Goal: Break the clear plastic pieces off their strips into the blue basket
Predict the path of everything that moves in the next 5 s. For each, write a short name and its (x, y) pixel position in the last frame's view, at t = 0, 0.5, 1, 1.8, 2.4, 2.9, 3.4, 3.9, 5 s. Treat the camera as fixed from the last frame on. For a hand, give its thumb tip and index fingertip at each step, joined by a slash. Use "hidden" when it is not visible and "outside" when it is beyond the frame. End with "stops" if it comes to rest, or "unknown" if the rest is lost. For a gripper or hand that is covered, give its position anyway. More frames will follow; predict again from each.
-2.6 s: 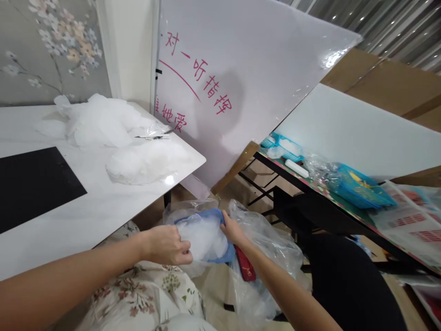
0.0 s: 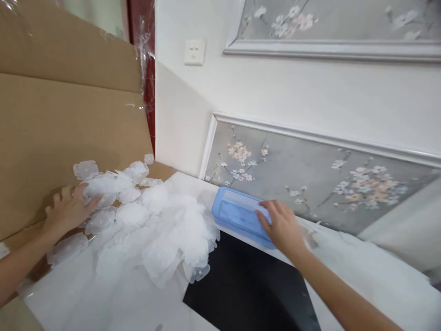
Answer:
blue plastic basket: (244, 217) (251, 206) stops
cluster of clear plastic pieces: (189, 241) (188, 227) (244, 273) (260, 279) (247, 279) stops
clear plastic piece: hidden hidden hidden hidden (289, 285) (296, 299) outside outside hidden
left hand: (101, 191)/(88, 183) (137, 185)/(138, 187) (216, 235)/(212, 237) (252, 273)/(253, 256) (292, 280)/(283, 278) (295, 269)/(282, 281) (291, 303)/(282, 309) outside outside
right hand: (256, 211)/(256, 208) (193, 238)/(182, 231) outside/(252, 268) (278, 302)/(273, 269) (301, 283)/(295, 276) (309, 290)/(303, 284) (324, 324)/(314, 317) outside outside

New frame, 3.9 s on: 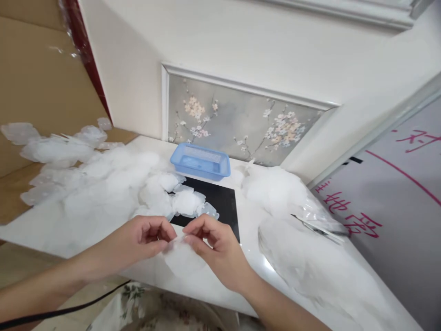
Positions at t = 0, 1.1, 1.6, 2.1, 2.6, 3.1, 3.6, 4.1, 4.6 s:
clear plastic piece: (183, 256) outside (133, 259) (207, 203) (224, 189) (223, 190) (227, 189) (233, 198) (229, 202)
clear plastic piece: hidden hidden hidden hidden (209, 210) (208, 208) (207, 183) (207, 186) (209, 188)
left hand: (167, 247)/(170, 250) (53, 320)/outside unknown
right hand: (185, 238)/(185, 237) (86, 300)/(86, 296) (123, 252)/(135, 245) (217, 195)/(219, 195) (231, 185)/(233, 185) (228, 195)/(226, 186) (233, 184)/(231, 186) (225, 195)/(225, 188) (220, 198)/(216, 189)

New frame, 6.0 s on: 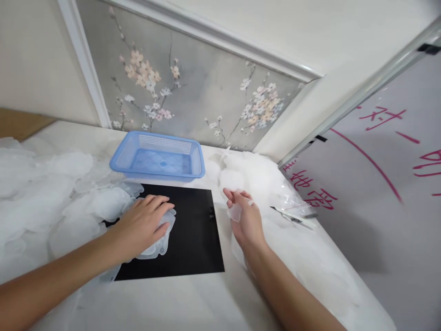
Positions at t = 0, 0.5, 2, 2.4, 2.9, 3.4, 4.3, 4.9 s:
cluster of clear plastic pieces: (154, 239) (149, 243) (150, 245) (150, 245) (150, 245) (150, 245) (144, 245) (138, 246)
stack of clear plastic pieces: (235, 211) (223, 220) (220, 216) (213, 221) (212, 222) (216, 220) (215, 235) (214, 231)
clear plastic piece: hidden (160, 220) (182, 225) (182, 225) (182, 226) (181, 225) (195, 213) (198, 212)
left hand: (169, 222)/(177, 212) (167, 215)/(166, 218) (181, 216)/(183, 208) stops
right hand: (230, 189)/(238, 193) (216, 202)/(219, 201) (208, 206)/(210, 202) (193, 221)/(201, 209) (195, 224)/(202, 208) (206, 216)/(202, 209) (206, 205)/(201, 219) (207, 201)/(198, 209)

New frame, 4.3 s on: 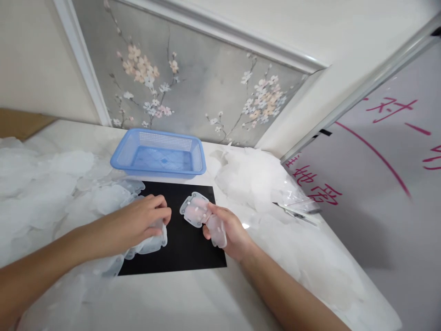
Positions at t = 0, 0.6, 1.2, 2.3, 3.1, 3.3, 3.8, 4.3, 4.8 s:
stack of clear plastic pieces: (216, 231) (216, 227) (214, 226) (218, 233) (203, 241) (206, 242) (215, 241) (215, 240) (214, 235)
clear plastic piece: hidden (171, 218) (173, 219) (194, 211) hidden hidden hidden hidden hidden
clear plastic piece: hidden hidden hidden hidden (177, 219) (183, 215) (190, 210) (191, 208) (197, 210)
clear plastic piece: hidden hidden hidden hidden hidden hidden (153, 217) (160, 195) (168, 202)
right hand: (207, 201)/(202, 216) (208, 197)/(199, 206) (198, 221)/(198, 212) (205, 205)/(202, 203) (190, 234)/(177, 224) (196, 221)/(190, 223) (201, 210)/(196, 204) (203, 208)/(198, 203) (207, 203)/(207, 207)

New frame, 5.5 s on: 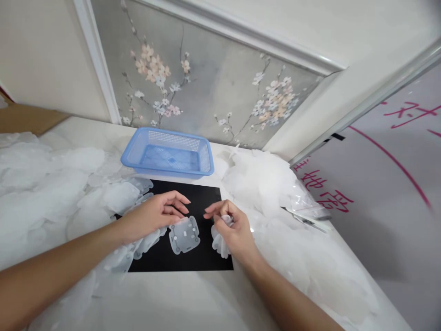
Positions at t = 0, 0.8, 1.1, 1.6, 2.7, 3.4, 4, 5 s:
stack of clear plastic pieces: (221, 239) (207, 236) (207, 235) (224, 250) (226, 244) (210, 242) (208, 242) (222, 246)
clear plastic piece: (185, 235) (184, 219) (186, 220) (195, 213) (201, 210) hidden hidden hidden
clear plastic piece: hidden hidden hidden (160, 222) (168, 195) (185, 215) (185, 221) (198, 211)
left hand: (185, 220)/(188, 205) (182, 210)/(186, 202) (184, 211)/(188, 203) (168, 222)/(169, 222) (171, 180)/(161, 186) (180, 182)/(189, 193) (179, 190)/(191, 201) (172, 208)/(163, 212)
right hand: (213, 217)/(226, 222) (191, 239)/(191, 212) (197, 230)/(190, 226) (206, 213)/(201, 206) (213, 207)/(209, 206) (203, 229)/(201, 209) (201, 233)/(197, 207) (209, 210)/(203, 205)

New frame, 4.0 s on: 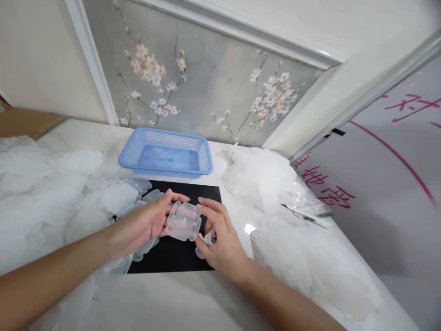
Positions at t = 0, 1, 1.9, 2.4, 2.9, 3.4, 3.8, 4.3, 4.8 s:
stack of clear plastic pieces: (206, 243) (220, 246) (214, 233) (207, 243) (217, 242) (217, 240) (206, 237) (212, 244) (216, 242)
clear plastic piece: (183, 222) (197, 211) hidden hidden hidden hidden hidden hidden hidden
clear plastic piece: hidden (173, 221) (175, 218) (180, 222) (195, 210) hidden hidden hidden hidden
clear plastic piece: hidden hidden hidden hidden (160, 209) (176, 211) (180, 215) (188, 223) (200, 232)
left hand: (176, 190)/(189, 201) (170, 209)/(160, 214) (169, 189)/(176, 198) (170, 193)/(177, 199) (162, 207)/(168, 196) (173, 198)/(170, 198) (174, 210)/(177, 197) (160, 220)/(174, 213) (167, 197)/(163, 205)
right hand: (200, 233)/(195, 208) (207, 210)/(201, 205) (203, 229)/(199, 217) (197, 232)/(191, 232) (206, 207)/(204, 203) (202, 216)/(211, 220) (201, 229)/(192, 210) (201, 215)/(201, 219) (205, 210)/(205, 220)

